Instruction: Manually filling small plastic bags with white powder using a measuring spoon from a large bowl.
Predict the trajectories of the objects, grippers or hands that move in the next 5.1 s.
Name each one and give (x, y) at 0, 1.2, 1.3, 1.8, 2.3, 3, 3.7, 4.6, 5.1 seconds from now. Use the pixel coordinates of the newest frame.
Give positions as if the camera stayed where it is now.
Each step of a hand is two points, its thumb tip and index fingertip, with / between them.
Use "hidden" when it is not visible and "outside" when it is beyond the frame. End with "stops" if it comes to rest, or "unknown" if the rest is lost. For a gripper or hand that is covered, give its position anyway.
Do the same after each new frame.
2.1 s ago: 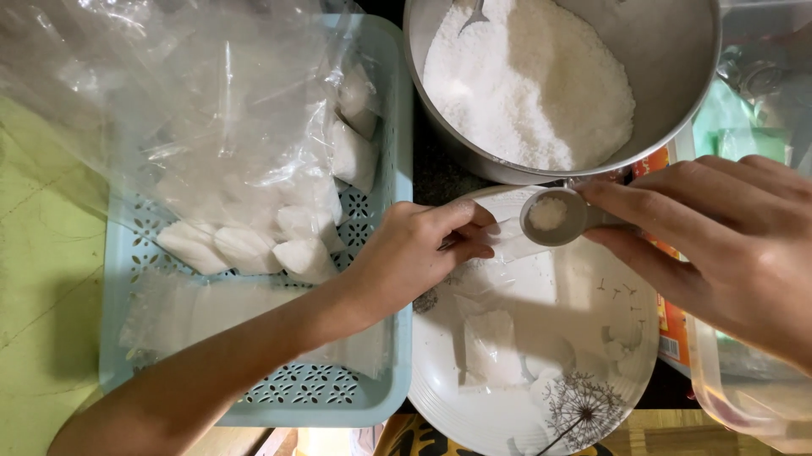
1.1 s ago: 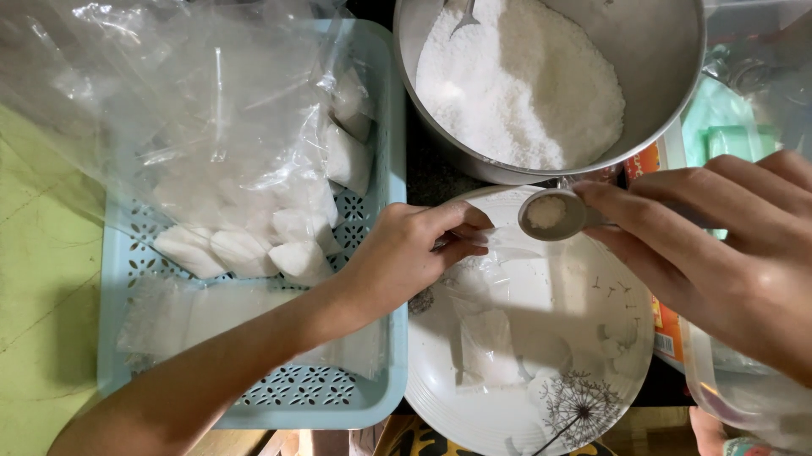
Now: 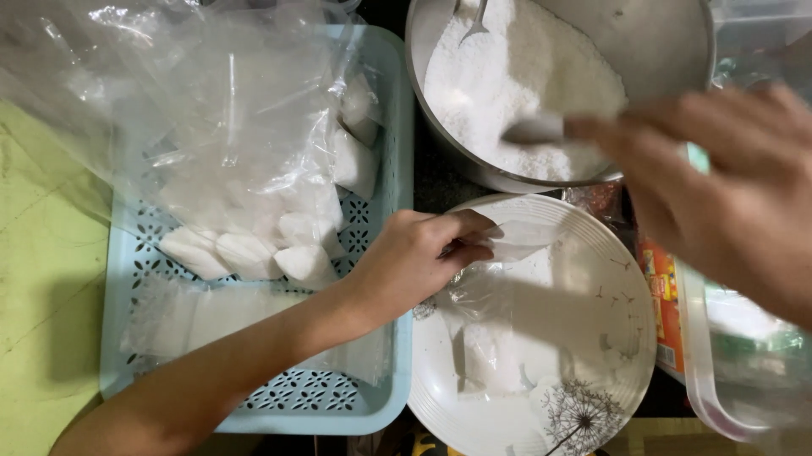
gray measuring spoon: (552, 130) (568, 151) (578, 167) (585, 207) (567, 198) (532, 223) (549, 229) (588, 216) (591, 215)
small clear bag with white powder: (488, 317) (488, 318) (488, 317) (488, 315) (487, 314) (488, 316) (489, 327) (496, 294) (511, 219)
left hand: (491, 255)/(495, 231) (489, 256)/(494, 226) (490, 256)/(493, 229) (491, 254)/(479, 242) (492, 253)/(490, 233) (494, 260)/(490, 237) (501, 264)/(498, 245) (508, 274)/(505, 268) (501, 262)/(509, 254)
right hand: (624, 132)/(556, 120) (591, 168)/(577, 136) (598, 187)/(579, 150) (610, 226)/(588, 188) (587, 208)/(584, 179) (579, 223)/(553, 214) (556, 268)/(535, 196) (556, 263)/(547, 235) (536, 259)/(546, 233)

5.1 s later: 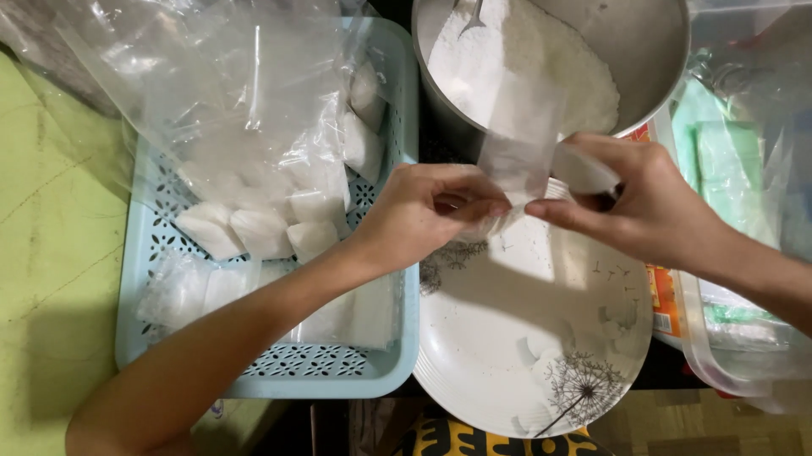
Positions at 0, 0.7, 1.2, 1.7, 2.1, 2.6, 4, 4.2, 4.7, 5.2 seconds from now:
gray measuring spoon: (584, 171) (514, 230) (570, 232) (526, 62) (509, 105) (555, 107) (567, 163) (568, 168) stops
small clear bag with white powder: (510, 177) (485, 236) (489, 273) (495, 265) (493, 259) (491, 263) (496, 261) stops
left hand: (503, 214)/(509, 207) (482, 173)/(486, 160) (502, 226)/(504, 217) (506, 231)/(504, 219) (505, 226)/(507, 214) (505, 228)/(505, 217) (508, 238)/(508, 208) (503, 229)/(506, 207) (507, 233)/(498, 219) (506, 237)/(499, 218)
right hand: (534, 215)/(543, 193) (511, 250)/(500, 255) (572, 255)/(571, 255) (557, 56)/(542, 61) (529, 100)/(514, 100) (589, 116)/(566, 100) (602, 167)/(579, 144) (606, 170)/(581, 146) (617, 177)/(591, 145) (616, 168)/(587, 146)

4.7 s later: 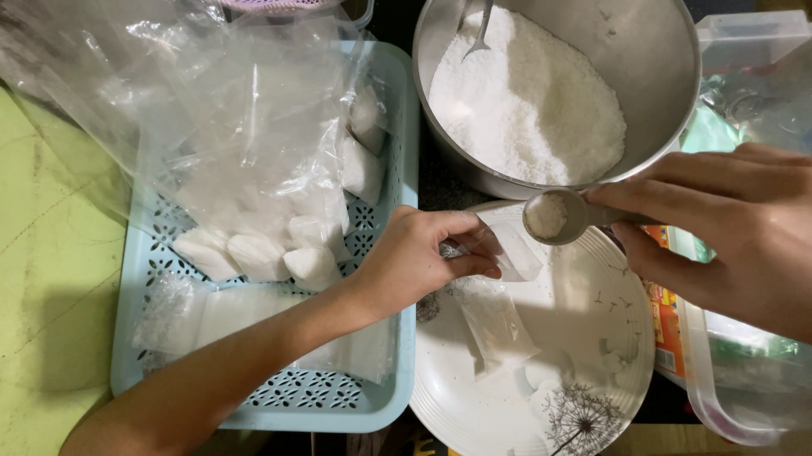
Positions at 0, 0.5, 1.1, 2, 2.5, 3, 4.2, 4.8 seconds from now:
gray measuring spoon: (574, 215) (568, 220) (537, 229) (564, 208) (519, 247) (499, 148) (320, 85) (426, 286)
small clear bag with white powder: (495, 301) (494, 301) (493, 307) (491, 297) (482, 277) (434, 232) (328, 189) (330, 205)
left hand: (503, 275)/(494, 260) (502, 278)/(496, 258) (503, 279)/(500, 253) (496, 256)/(501, 237) (478, 243)/(485, 225) (405, 334)/(359, 209) (292, 178)/(276, 169) (365, 208)/(367, 206)
right hand: (617, 227)/(590, 193) (615, 220)/(586, 197) (594, 249)/(566, 220) (519, 294)/(492, 205) (510, 291)/(535, 288) (439, 229)/(426, 217) (331, 153)/(345, 137) (428, 263)/(397, 284)

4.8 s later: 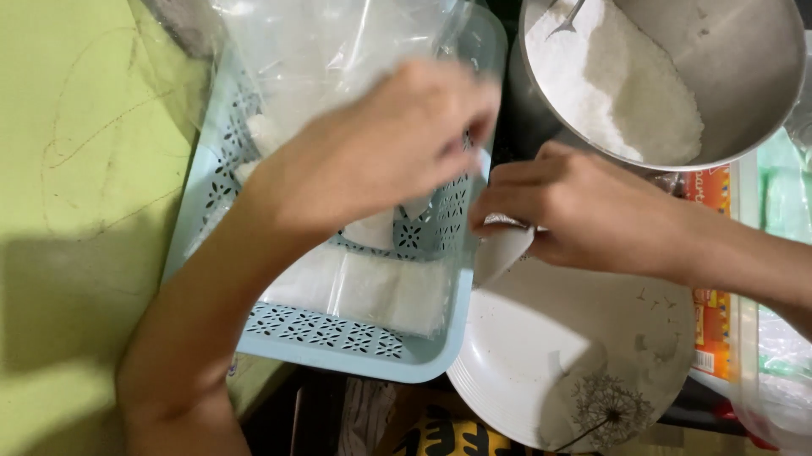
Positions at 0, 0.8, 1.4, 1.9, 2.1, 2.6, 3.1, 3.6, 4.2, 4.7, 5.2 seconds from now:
gray measuring spoon: (505, 241) (448, 346) (613, 345) (605, 333) (583, 313) (594, 266) (589, 244) (615, 245) (618, 258) (611, 268) (620, 276)
small clear bag with white powder: (419, 151) (425, 175) stops
small clear plastic bag: hidden (376, 283) (477, 274) (484, 249) (532, 242) (553, 276) (551, 274) (557, 265) stops
flat empty clear plastic bag: hidden hidden hidden hidden hidden (423, 270) (437, 261) stops
left hand: (470, 149)/(473, 147) (393, 272)/(418, 261) (445, 304)/(446, 287) (437, 219)/(436, 223) (499, 210)/(513, 213) (497, 230)/(528, 236) (549, 233)/(549, 232) (553, 241)/(563, 215) (554, 242)/(544, 233) (572, 300)/(550, 229) (576, 273)/(555, 231)
right hand: (509, 220)/(477, 235) (444, 303)/(446, 305) (540, 284)/(520, 297) (618, 305)/(617, 315) (585, 309)/(567, 294) (560, 285)/(572, 210) (562, 251)/(563, 218) (577, 248)/(594, 223) (581, 252)/(602, 212) (573, 263)/(594, 221) (581, 260)/(600, 225)

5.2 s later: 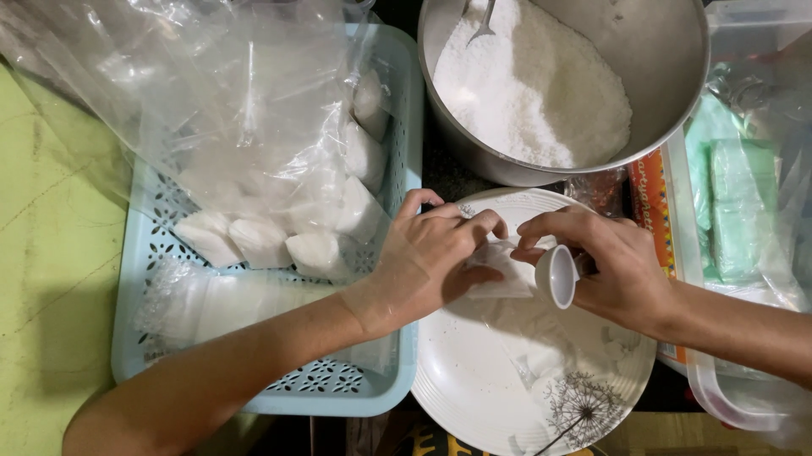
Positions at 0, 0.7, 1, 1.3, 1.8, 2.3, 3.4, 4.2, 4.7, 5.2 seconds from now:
gray measuring spoon: (561, 275) (617, 302) (558, 299) (567, 284) (587, 45) (540, 93) (499, 123) (497, 135) (542, 69) (571, 120)
left hand: (517, 277)/(495, 237) (477, 255)/(479, 249) (452, 255)/(473, 252) (496, 260)/(492, 253) (488, 253)/(481, 259) (481, 253)/(480, 249) (489, 252)/(484, 246) (486, 250)/(483, 250) (493, 249)/(484, 251) (501, 258)/(489, 242)
right hand: (524, 261)/(534, 227) (534, 287)/(545, 257) (513, 292)/(513, 260) (542, 289)/(547, 267) (622, 65)/(596, 25) (610, 67)/(604, 95) (537, 106)/(502, 116) (574, 100)/(506, 125) (616, 47)/(554, 57) (593, 123)/(585, 113)

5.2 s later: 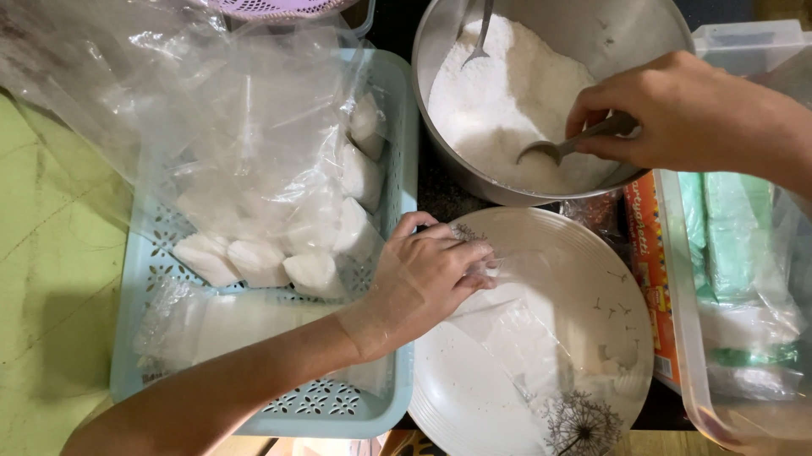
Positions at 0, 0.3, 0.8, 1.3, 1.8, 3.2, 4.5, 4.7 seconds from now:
gray measuring spoon: (565, 146) (562, 137) (578, 208) (559, 239) (536, 250) (553, 164) (541, 247) (536, 247)
left hand: (497, 282)/(485, 266) (500, 282)/(484, 268) (496, 278)/(479, 266) (502, 285)/(457, 281) (500, 278)/(481, 268) (491, 282)/(482, 261) (496, 278)/(487, 260) (499, 278)/(469, 274)
right hand: (587, 149)/(579, 139) (595, 130)/(578, 130) (603, 221)/(586, 195) (582, 247)/(572, 223) (573, 247)/(563, 239) (572, 163)/(565, 156) (568, 244)/(564, 228) (567, 245)/(567, 240)

